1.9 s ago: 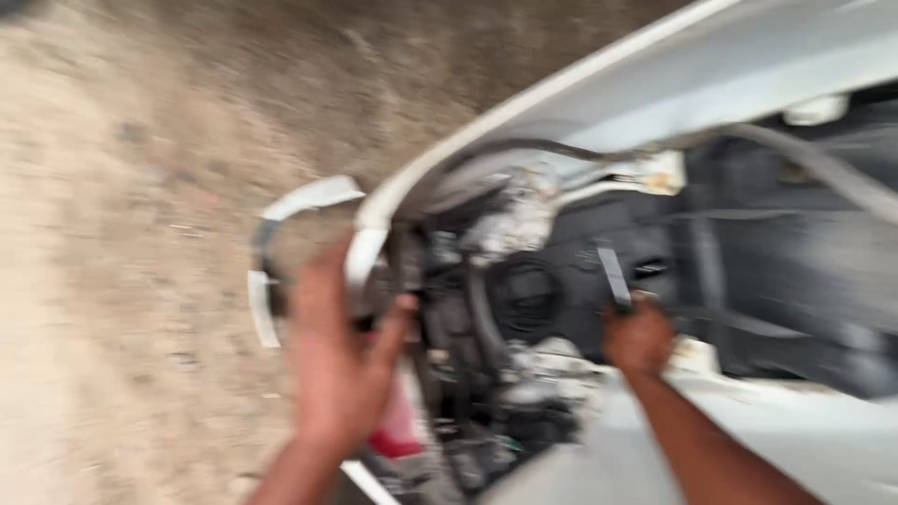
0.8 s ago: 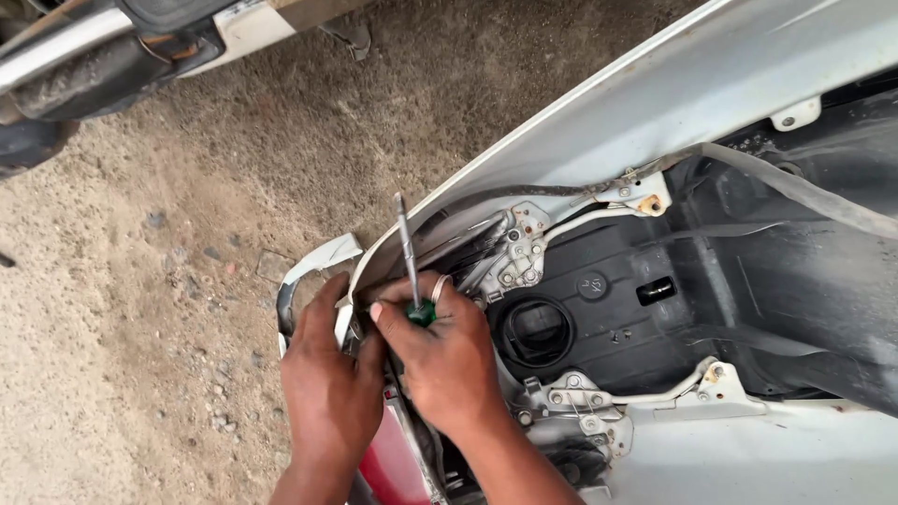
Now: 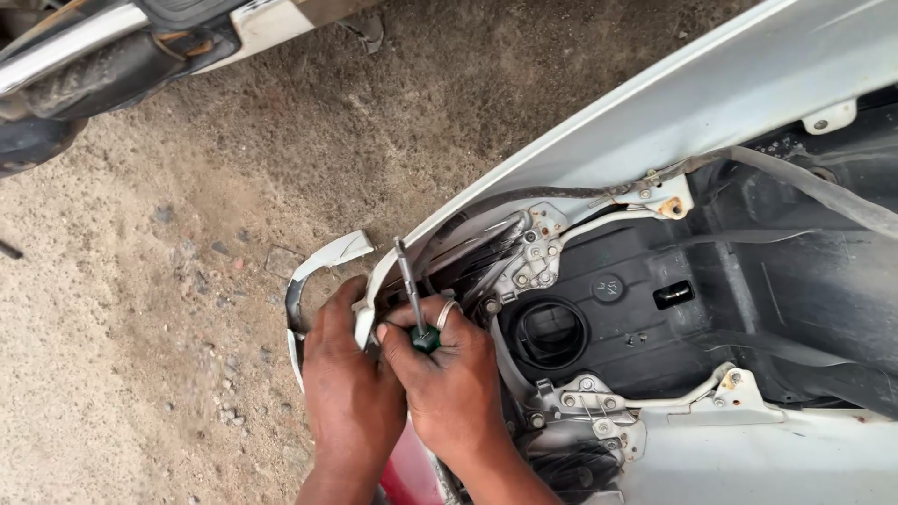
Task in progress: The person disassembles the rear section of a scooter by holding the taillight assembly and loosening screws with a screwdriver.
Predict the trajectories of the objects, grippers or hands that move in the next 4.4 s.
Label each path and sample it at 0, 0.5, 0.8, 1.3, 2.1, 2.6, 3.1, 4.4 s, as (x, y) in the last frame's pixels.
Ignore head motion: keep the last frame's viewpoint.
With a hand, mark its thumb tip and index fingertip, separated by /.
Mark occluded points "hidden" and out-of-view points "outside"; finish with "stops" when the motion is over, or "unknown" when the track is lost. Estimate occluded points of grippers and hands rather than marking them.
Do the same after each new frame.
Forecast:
green-handled screwdriver: (422, 327) (435, 328) (436, 330) (439, 327) (437, 329) (431, 327) (426, 325) (446, 322)
right hand: (385, 333)/(388, 331) (393, 335)/(394, 333) (391, 336)/(394, 326) (391, 339)/(388, 328) (386, 334)/(383, 331) (381, 331)/(381, 332) (378, 325)/(379, 332) (403, 338)/(406, 331)

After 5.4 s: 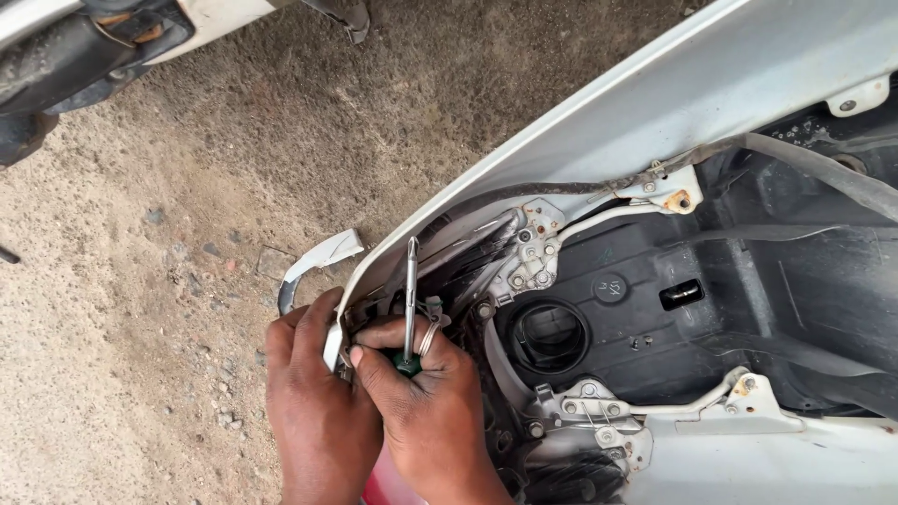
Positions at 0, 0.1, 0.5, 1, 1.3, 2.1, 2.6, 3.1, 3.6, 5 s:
green-handled screwdriver: (408, 352) (407, 352) (415, 349) (410, 342) (409, 342) (402, 348) (401, 348) (399, 345) (398, 343) (490, 325)
left hand: (364, 347)/(332, 292) (365, 348)/(330, 293) (362, 352)/(327, 292) (363, 350)/(325, 294) (361, 353)/(325, 295) (352, 359)/(322, 296) (349, 363)/(318, 290) (349, 361)/(316, 291) (350, 358)/(316, 291) (368, 350)/(326, 292)
right hand: (356, 355)/(357, 350) (355, 356)/(355, 350) (363, 358)/(361, 350) (357, 352)/(358, 351) (356, 349)/(358, 350) (351, 351)/(350, 353) (351, 349)/(348, 339) (347, 348)/(344, 347) (346, 346)/(345, 349) (516, 350)/(482, 304)

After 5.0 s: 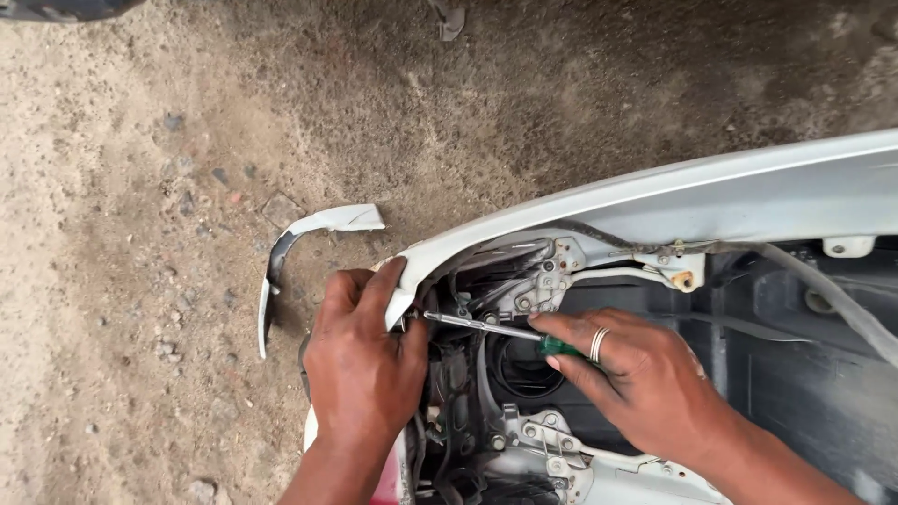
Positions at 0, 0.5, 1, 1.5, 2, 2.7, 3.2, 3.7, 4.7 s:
green-handled screwdriver: (536, 337) (531, 331) (528, 308) (532, 294) (532, 304) (535, 299) (532, 296) (538, 311) (555, 312)
left hand: (412, 327)/(391, 262) (413, 320)/(395, 258) (415, 317)/(399, 256) (413, 319)/(395, 257) (415, 317)/(398, 251) (411, 312)/(399, 247) (418, 311)/(404, 249) stops
right hand: (554, 365)/(534, 316) (549, 358)/(530, 311) (554, 326)/(525, 283) (553, 311)/(545, 270) (555, 315)/(559, 290) (555, 328)/(566, 286) (555, 317)/(573, 293) (558, 327)/(578, 309) (573, 317)/(605, 324)

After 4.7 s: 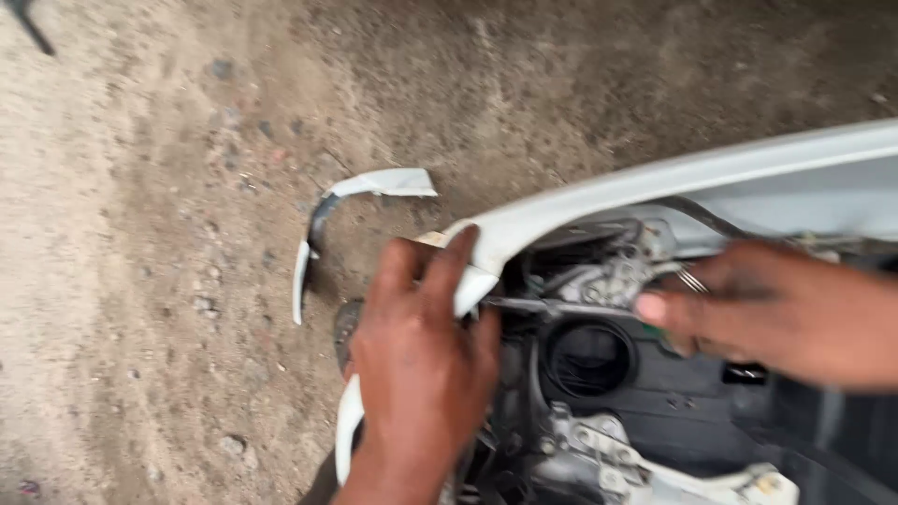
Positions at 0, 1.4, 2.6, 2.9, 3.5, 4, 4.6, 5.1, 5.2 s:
green-handled screwdriver: (624, 314) (603, 328) (655, 300) (637, 338) (631, 315) (630, 321) (619, 324) (618, 315) (621, 341)
right hand: (651, 323)/(683, 334) (653, 339)/(681, 338) (674, 335)/(703, 303) (661, 348)/(701, 367) (660, 317)/(694, 320) (655, 320)/(688, 326) (650, 346)/(673, 321) (652, 323)/(694, 346) (643, 350)/(667, 336)

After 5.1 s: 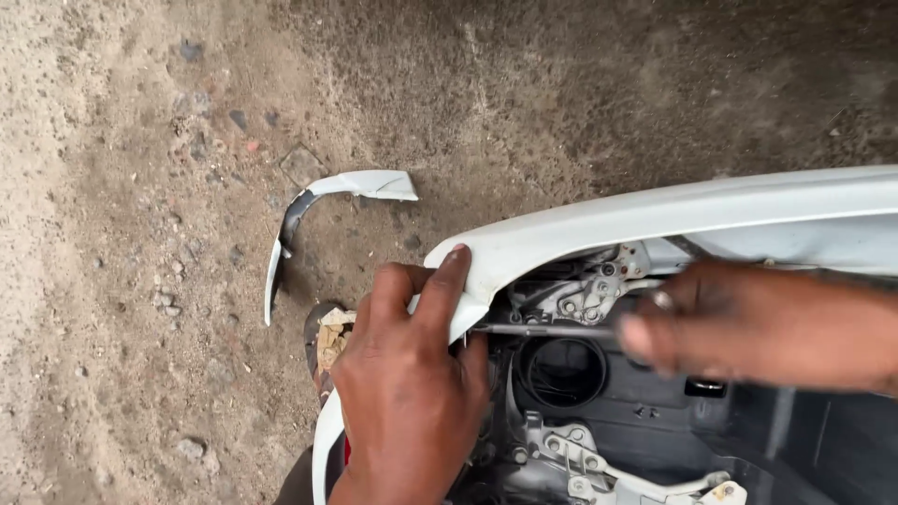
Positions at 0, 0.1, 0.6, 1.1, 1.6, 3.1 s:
green-handled screwdriver: (600, 332) (604, 358) (600, 326) (601, 320) (602, 322) (579, 336)
left hand: (473, 344)/(459, 253) (473, 342)/(456, 250) (468, 346)/(454, 252) (475, 335)/(463, 243) (475, 336)/(460, 240) (454, 336)/(446, 254)
right hand: (634, 342)/(673, 362) (625, 370)/(648, 354) (634, 349)/(666, 353) (640, 336)/(676, 350) (620, 335)/(652, 332) (616, 359)/(626, 316)

